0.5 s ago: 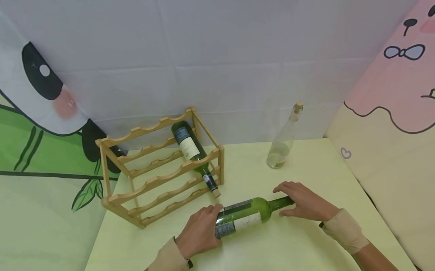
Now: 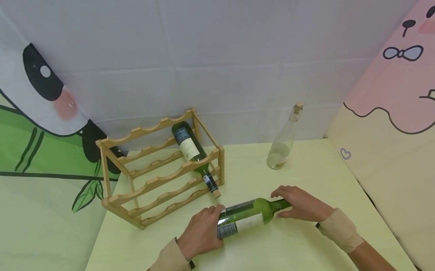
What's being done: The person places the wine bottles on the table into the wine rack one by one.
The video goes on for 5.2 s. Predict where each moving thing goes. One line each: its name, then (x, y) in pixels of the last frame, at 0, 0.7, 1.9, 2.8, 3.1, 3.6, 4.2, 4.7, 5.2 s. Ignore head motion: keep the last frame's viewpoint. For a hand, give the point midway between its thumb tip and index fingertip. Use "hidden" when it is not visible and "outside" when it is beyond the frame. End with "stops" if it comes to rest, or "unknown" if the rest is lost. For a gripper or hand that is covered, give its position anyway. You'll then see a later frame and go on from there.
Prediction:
green wine bottle with white and blue label: (248, 215) (250, 216) (251, 217) (251, 220) (251, 220) (251, 221) (252, 224) (250, 224) (249, 228)
left hand: (216, 223) (217, 224) (218, 224) (219, 225) (218, 224) (219, 226) (219, 229) stops
right hand: (269, 206) (265, 208) (267, 210) (272, 216) (272, 217) (272, 219) (272, 223) (271, 223) (270, 227)

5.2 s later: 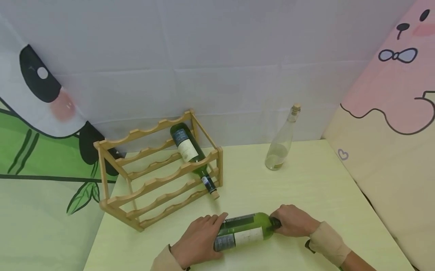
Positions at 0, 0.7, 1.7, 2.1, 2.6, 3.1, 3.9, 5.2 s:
green wine bottle with white and blue label: (248, 229) (247, 231) (240, 230) (240, 231) (241, 231) (240, 231) (239, 230) (225, 228)
left hand: (219, 232) (220, 233) (102, 167) (84, 162) (91, 162) (107, 164) stops
right hand: (269, 228) (268, 230) (265, 232) (264, 234) (264, 235) (263, 235) (261, 237) (247, 242)

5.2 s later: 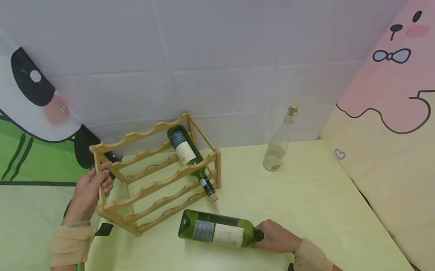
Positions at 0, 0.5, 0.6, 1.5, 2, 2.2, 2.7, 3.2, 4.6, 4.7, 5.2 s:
green wine bottle with white and blue label: (224, 230) (220, 225) (219, 224) (210, 218) (207, 215) (206, 215) (206, 213) (204, 214) (195, 212) (194, 211) (191, 209)
right hand: (246, 244) (240, 243) (239, 243) (232, 241) (226, 240) (225, 240) (224, 242) (223, 245) (215, 244) (215, 244) (209, 244)

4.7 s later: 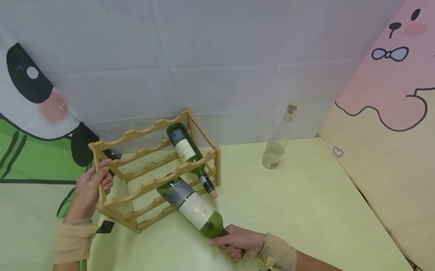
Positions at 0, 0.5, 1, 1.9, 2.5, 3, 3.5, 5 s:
green wine bottle with white and blue label: (194, 209) (191, 207) (188, 204) (183, 202) (181, 199) (177, 194) (175, 189) (169, 178)
right hand: (215, 241) (209, 241) (203, 240) (197, 239) (192, 236) (185, 230) (182, 228) (173, 214)

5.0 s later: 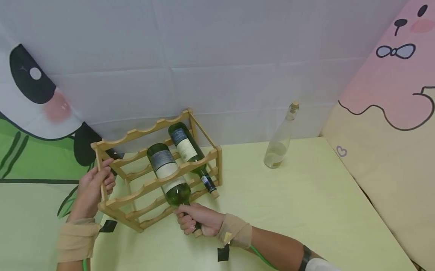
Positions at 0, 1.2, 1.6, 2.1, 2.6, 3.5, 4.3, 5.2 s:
green wine bottle with white and blue label: (171, 178) (167, 172) (166, 170) (167, 168) (167, 168) (166, 167) stops
right hand: (174, 213) (171, 205) (169, 202) (168, 196) (167, 196) (170, 201) (169, 198) (168, 197)

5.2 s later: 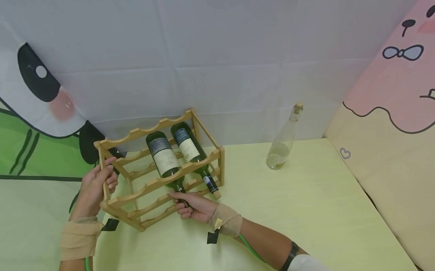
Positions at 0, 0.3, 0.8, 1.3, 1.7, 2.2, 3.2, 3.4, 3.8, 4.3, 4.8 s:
left hand: (110, 161) (110, 162) (110, 161) (109, 162) (97, 166) (95, 169) (220, 190) (229, 195) (238, 198) stops
right hand: (170, 197) (167, 199) (173, 209) (197, 225) (228, 214) (264, 184) (288, 133) (287, 126) (281, 118) (274, 115) (275, 119)

